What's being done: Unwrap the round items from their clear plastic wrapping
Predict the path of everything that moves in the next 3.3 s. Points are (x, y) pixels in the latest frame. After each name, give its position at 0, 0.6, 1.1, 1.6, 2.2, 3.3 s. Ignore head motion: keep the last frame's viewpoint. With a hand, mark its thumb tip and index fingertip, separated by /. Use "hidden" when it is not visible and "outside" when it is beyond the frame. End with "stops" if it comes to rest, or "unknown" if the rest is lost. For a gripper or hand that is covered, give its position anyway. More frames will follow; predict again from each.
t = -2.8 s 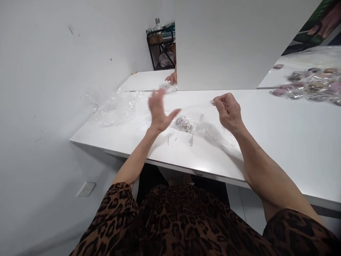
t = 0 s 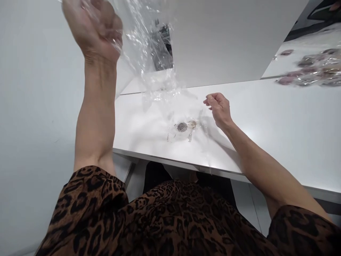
clear plastic wrap: (149, 57) (146, 56) (157, 87) (140, 115) (142, 115) hidden
dark brown round item: (182, 127) (182, 127) (182, 127) (182, 127) (157, 127) (195, 141)
right hand: (207, 95)/(207, 100) (177, 118)/(184, 97) (163, 63)/(166, 82) (188, 129)/(189, 122) (171, 126)/(173, 116) (197, 126)/(203, 127)

